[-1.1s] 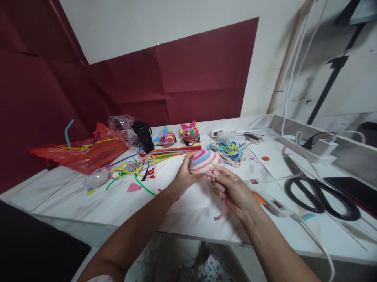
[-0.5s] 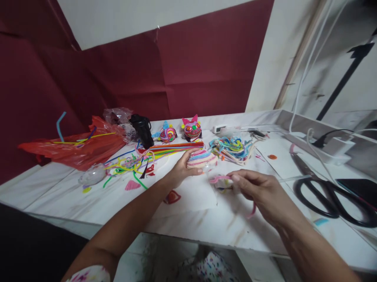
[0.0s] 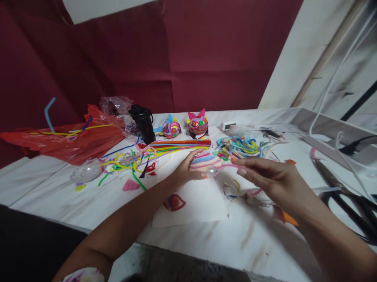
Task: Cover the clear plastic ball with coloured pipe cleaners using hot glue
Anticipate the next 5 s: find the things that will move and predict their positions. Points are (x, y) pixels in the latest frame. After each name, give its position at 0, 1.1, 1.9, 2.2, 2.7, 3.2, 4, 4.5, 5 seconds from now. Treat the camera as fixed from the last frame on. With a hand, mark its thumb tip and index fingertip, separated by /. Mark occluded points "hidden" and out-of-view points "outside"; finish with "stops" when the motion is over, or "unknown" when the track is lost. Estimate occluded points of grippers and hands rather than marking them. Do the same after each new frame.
plastic ball wrapped in striped pipe cleaners: (206, 163) (206, 170) stops
pink pipe cleaner: (234, 166) (238, 181) (238, 188) (238, 186) (236, 182) (238, 179) (222, 183) (220, 180) (220, 179)
left hand: (208, 175)/(205, 151) (214, 185)/(203, 159) (215, 185)/(204, 161) (215, 185)/(203, 161) (212, 185)/(205, 163) (212, 184)/(205, 163) (212, 183)/(204, 161) (210, 177)/(205, 162) (207, 180)/(205, 158)
right hand: (237, 170)/(233, 166) (223, 179)/(229, 185) (222, 182)/(228, 190) (221, 181)/(226, 187) (219, 179)/(224, 184) (219, 177)/(225, 180) (223, 184)/(228, 193) (223, 181)/(222, 184) (224, 181)/(223, 186)

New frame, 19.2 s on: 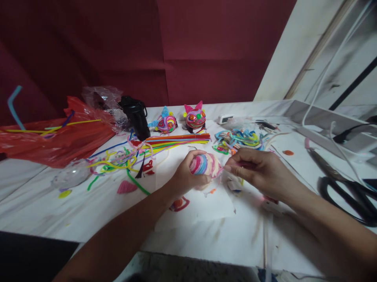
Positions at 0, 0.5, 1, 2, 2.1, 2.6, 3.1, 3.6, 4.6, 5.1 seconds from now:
plastic ball wrapped in striped pipe cleaners: (205, 167) (208, 170) (210, 173) (214, 180) (213, 179) (215, 179) (215, 179) (216, 178) (214, 165) (215, 164)
pink pipe cleaner: (224, 168) (227, 166) (229, 168) (236, 172) (236, 173) (252, 200) (249, 198) (248, 198) (239, 193) (239, 193)
left hand: (212, 179)/(205, 156) (215, 183)/(208, 158) (216, 190)/(212, 161) (216, 200)/(214, 163) (216, 200)/(214, 164) (219, 201)/(214, 165) (219, 198)/(217, 166) (221, 195)/(218, 163) (220, 182)/(210, 151) (215, 177)/(211, 151)
right hand: (225, 166)/(230, 171) (228, 164)/(228, 167) (230, 165)/(226, 167) (232, 179)/(233, 167) (231, 179)/(232, 163) (232, 176)/(236, 158) (233, 177)/(236, 162) (234, 176)/(238, 163) (234, 168)/(244, 159) (237, 168)/(246, 159)

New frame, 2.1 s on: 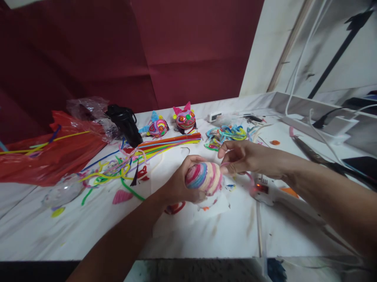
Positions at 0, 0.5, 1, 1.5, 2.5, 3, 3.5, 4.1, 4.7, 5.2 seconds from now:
plastic ball wrapped in striped pipe cleaners: (204, 179) (205, 179) (206, 178) (206, 177) (204, 164) (205, 164) (205, 164) (206, 166) (203, 166) (202, 165)
pink pipe cleaner: (224, 170) (241, 194) (239, 193) (238, 192) (230, 188) (230, 189) (229, 190) (229, 192) (217, 190) (224, 173)
left hand: (208, 199)/(204, 163) (210, 199)/(204, 164) (210, 196)/(207, 165) (211, 194)/(208, 162) (209, 181)/(199, 152) (205, 177)/(200, 151) (204, 177)/(200, 153) (205, 179)/(201, 154) (204, 174)/(198, 153) (204, 174)/(198, 154)
right hand: (219, 177)/(220, 160) (221, 173)/(223, 156) (222, 174)/(225, 159) (223, 173)/(226, 160) (223, 165)/(232, 155) (225, 165)/(233, 155) (224, 166)/(232, 157) (225, 169)/(234, 159) (219, 168)/(223, 162) (207, 177)/(222, 161)

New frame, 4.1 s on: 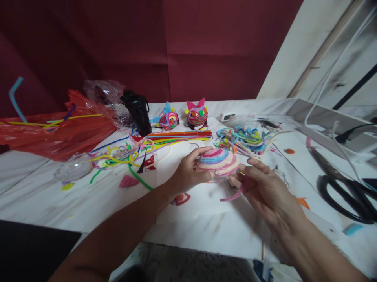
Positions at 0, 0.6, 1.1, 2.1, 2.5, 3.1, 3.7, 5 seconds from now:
pink pipe cleaner: (239, 192) (228, 187) (238, 171) (242, 172) (244, 172) (242, 173) (227, 196) (245, 192)
left hand: (216, 175)/(214, 151) (215, 170)/(210, 149) (214, 170)/(209, 150) (218, 173)/(213, 150) (218, 174)/(213, 151) (224, 178)/(212, 150) stops
right hand: (238, 168)/(248, 160) (234, 166)/(238, 161) (221, 172)/(236, 160) (226, 172)/(242, 163) (225, 172)/(242, 163) (223, 172)/(238, 165) (225, 169)/(235, 165) (231, 176)/(237, 174)

